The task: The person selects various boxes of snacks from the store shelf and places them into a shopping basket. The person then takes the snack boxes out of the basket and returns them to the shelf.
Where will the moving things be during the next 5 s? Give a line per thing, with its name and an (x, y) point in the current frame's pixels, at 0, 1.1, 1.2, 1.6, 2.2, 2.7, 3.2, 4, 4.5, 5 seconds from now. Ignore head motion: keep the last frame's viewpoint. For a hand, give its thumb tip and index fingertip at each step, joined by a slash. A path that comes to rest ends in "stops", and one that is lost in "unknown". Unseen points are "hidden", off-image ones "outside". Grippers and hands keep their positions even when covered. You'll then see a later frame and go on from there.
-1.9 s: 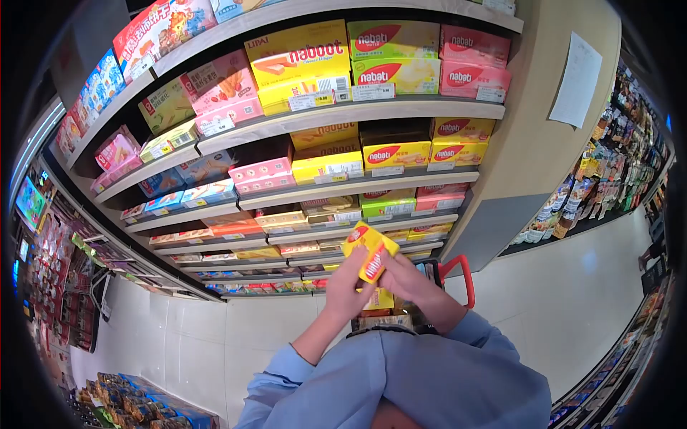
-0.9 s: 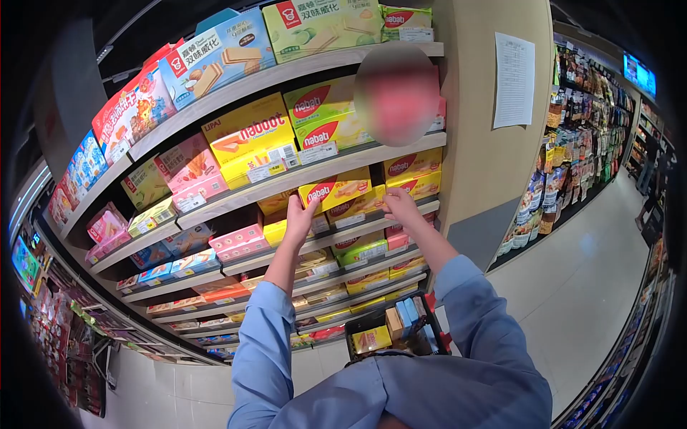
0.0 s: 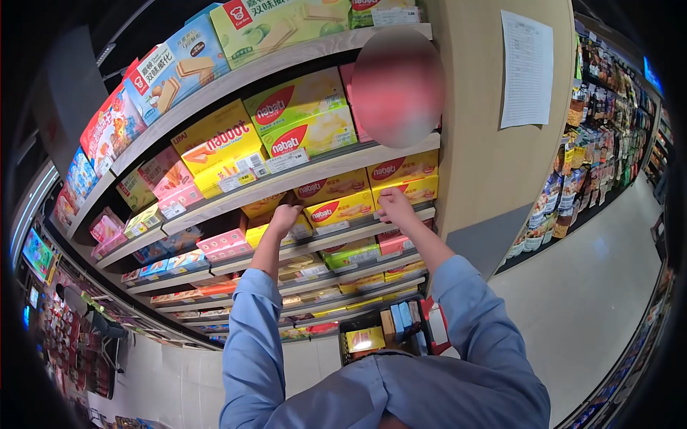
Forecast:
yellow Lipai Naboot wafer box: (365, 340) (365, 340) (365, 340) (365, 340) (370, 338) (368, 341) (367, 347) (383, 350) (400, 286) (403, 290)
left hand: (301, 206)/(296, 213) (364, 388)/(362, 384) (362, 388)/(360, 385) (369, 356)/(365, 350) (358, 338)/(359, 327) (365, 341)/(361, 330) (368, 346)/(362, 349) (373, 348)/(377, 352) (390, 310)/(376, 288) (417, 321)/(417, 293)
right hand: (379, 199)/(381, 195) (406, 362)/(410, 361) (407, 361)/(411, 360) (394, 351)/(396, 352) (383, 346)/(386, 347) (379, 348)/(381, 348) (379, 350)/(383, 352) (395, 338)/(396, 343) (421, 278)/(400, 288) (444, 274)/(415, 278)

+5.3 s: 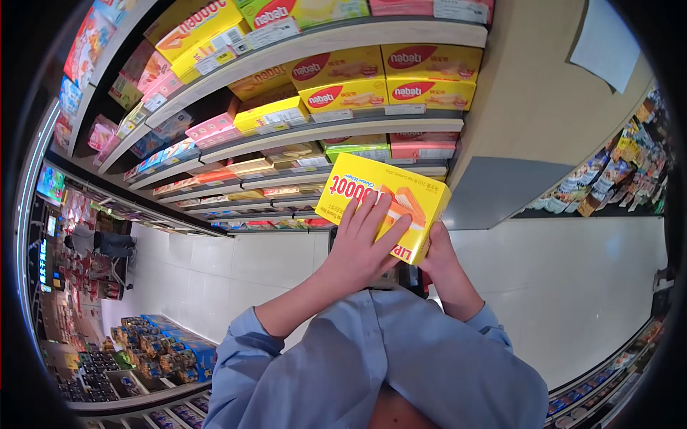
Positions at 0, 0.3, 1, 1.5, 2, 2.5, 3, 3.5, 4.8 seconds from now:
yellow Lipai Naboot wafer box: (382, 207) (340, 204) (256, 175) (233, 124) (248, 104) (260, 97) (258, 97) (254, 97) hidden
left hand: (396, 256)/(406, 219) (349, 259)/(344, 242) (227, 223)/(224, 181) (199, 135)/(199, 112) (207, 110)/(213, 115) (220, 105)/(221, 115) (210, 72)/(215, 64) (205, 71)/(210, 65) (363, 262)/(364, 260)
right hand: (438, 223)/(407, 198) (435, 210)/(377, 184) (298, 166)/(296, 152) (252, 130)/(264, 115) (272, 103)/(289, 91) (282, 103)/(298, 96) (274, 100)/(296, 94) (267, 102)/(293, 95) (405, 274)/(416, 271)

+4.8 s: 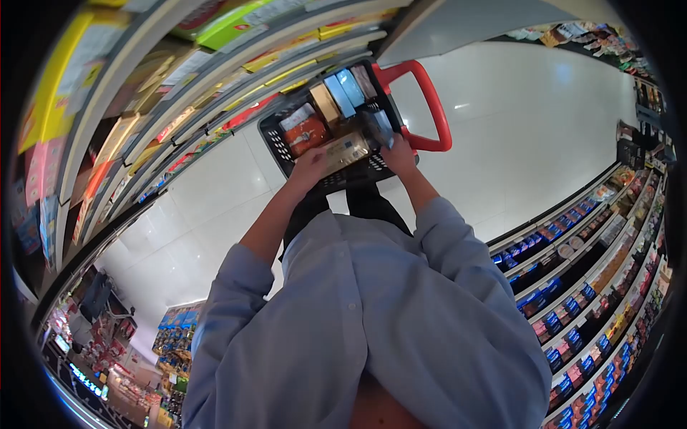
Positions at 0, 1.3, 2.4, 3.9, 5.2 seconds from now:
light blue Garden wafer box: (378, 128) (344, 221) (260, 272) (28, 226) (27, 210)
left hand: (327, 158)/(325, 152) (300, 243)/(305, 228) (209, 297)/(214, 270) (29, 238)/(31, 232) (41, 264)/(33, 263)
right hand: (383, 145)/(394, 136) (402, 214)/(391, 201) (347, 248)/(329, 218) unknown

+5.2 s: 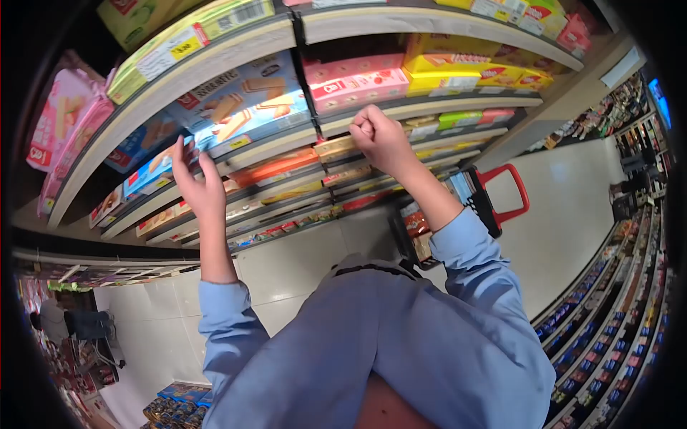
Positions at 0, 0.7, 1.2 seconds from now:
black shopping basket with red handle: (442, 220) (438, 215) (427, 214)
left hand: (202, 152)/(184, 139) (495, 236)/(494, 225) (518, 216)/(512, 210)
right hand: (355, 129)/(362, 126) (529, 190)/(533, 189) (524, 201)/(522, 197)

